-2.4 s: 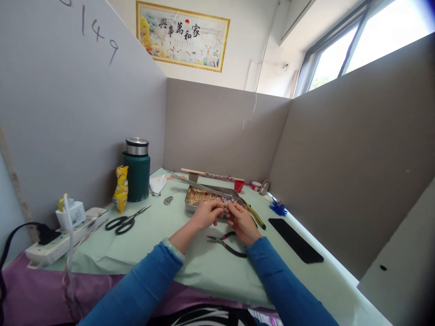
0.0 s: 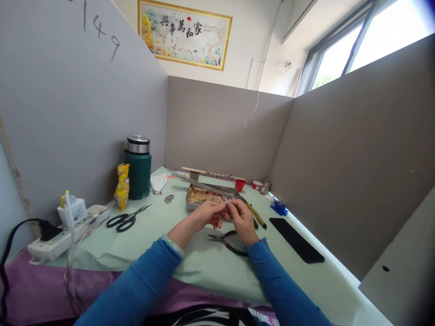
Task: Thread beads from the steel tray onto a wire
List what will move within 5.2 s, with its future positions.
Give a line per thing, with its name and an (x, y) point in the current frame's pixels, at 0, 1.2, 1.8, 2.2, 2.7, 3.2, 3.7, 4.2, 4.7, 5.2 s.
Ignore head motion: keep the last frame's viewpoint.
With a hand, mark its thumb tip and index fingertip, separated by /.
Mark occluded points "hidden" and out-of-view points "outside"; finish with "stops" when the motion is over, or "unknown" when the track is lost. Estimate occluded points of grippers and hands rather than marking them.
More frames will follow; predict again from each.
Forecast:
left hand: (227, 204)/(228, 214) (225, 208)/(225, 213) (225, 205)/(224, 211) (227, 207)/(226, 214) (227, 209)/(226, 216) (223, 207)/(220, 212) stops
right hand: (230, 205)/(228, 208) (227, 207)/(225, 209) (226, 208)/(224, 210) (229, 204)/(228, 208) (227, 205)/(229, 211) (271, 210)/(274, 209) (282, 232)/(295, 226) (283, 232)/(294, 226) (282, 232)/(296, 227) (278, 230)/(289, 225)

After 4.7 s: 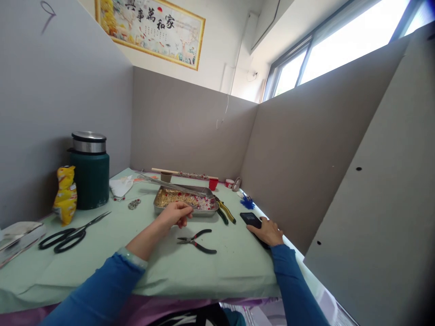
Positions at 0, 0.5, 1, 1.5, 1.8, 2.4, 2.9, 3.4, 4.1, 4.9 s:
right hand: (249, 225)/(260, 219) (246, 224)/(255, 218) (195, 198)/(195, 197) (192, 205)/(191, 207) (192, 206)/(192, 209) (195, 203)/(195, 211) (195, 204)/(196, 212) (197, 203)/(197, 211) (192, 208)/(191, 212) (194, 205)/(192, 211)

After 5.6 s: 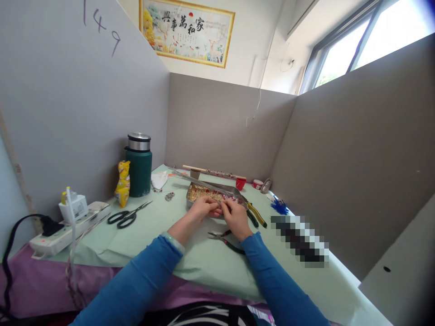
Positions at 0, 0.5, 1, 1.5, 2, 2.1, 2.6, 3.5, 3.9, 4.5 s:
thin wire with beads: (220, 204) (217, 202) (214, 198) stops
small black-handled pliers: (225, 238) (225, 238) (225, 238) (224, 238) (228, 207) stops
left hand: (221, 205)/(218, 205) (215, 200)/(213, 201) (213, 196)/(210, 197) (212, 197)/(210, 197) (212, 196)/(209, 195) (212, 196)/(209, 195) (213, 196)/(210, 195) stops
right hand: (223, 204)/(222, 209) (225, 204)/(225, 210) (240, 212)/(240, 210) (227, 240)/(226, 235) (231, 209)/(233, 203) stops

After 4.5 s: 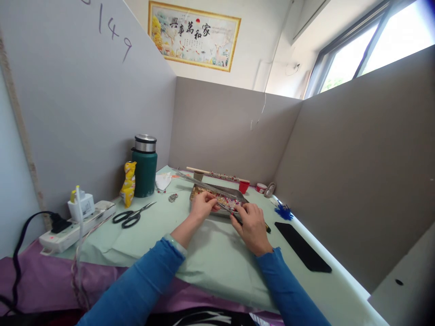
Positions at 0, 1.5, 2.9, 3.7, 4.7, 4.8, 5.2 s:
thin wire with beads: (217, 201) (217, 201) (211, 197) (225, 202) (228, 211) stops
small black-handled pliers: (232, 211) (232, 211) (231, 216) (221, 235) stops
left hand: (217, 200)/(216, 199) (219, 199)/(216, 199) (213, 194)/(210, 195) (227, 202)/(223, 203) (230, 214)/(229, 220) stops
right hand: (234, 215)/(235, 208) (234, 216)/(234, 207) (234, 219)/(233, 213) (229, 205)/(226, 206) (232, 209)/(229, 214) stops

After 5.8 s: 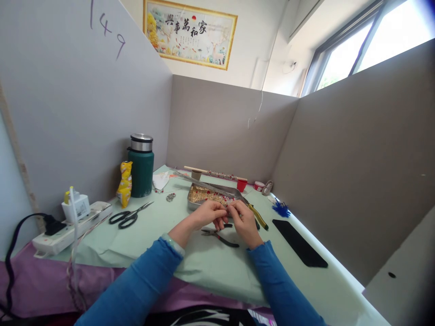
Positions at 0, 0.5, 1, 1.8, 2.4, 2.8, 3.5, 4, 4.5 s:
thin wire with beads: (227, 210) (227, 211) (227, 210) (225, 208) (222, 201) (223, 202) (226, 208) stops
left hand: (230, 213)/(227, 219) (231, 214)/(227, 218) (232, 214)/(229, 216) (226, 207)/(223, 207) (221, 202)/(217, 202) (223, 201)/(218, 201) (229, 208)/(227, 209) (230, 211)/(229, 211) (227, 211)/(228, 212)
right hand: (232, 206)/(229, 214) (232, 206)/(230, 214) (232, 207)/(230, 214) (229, 211)/(224, 210) (244, 202)/(239, 200) (239, 205)/(235, 203) (230, 208)/(226, 210) stops

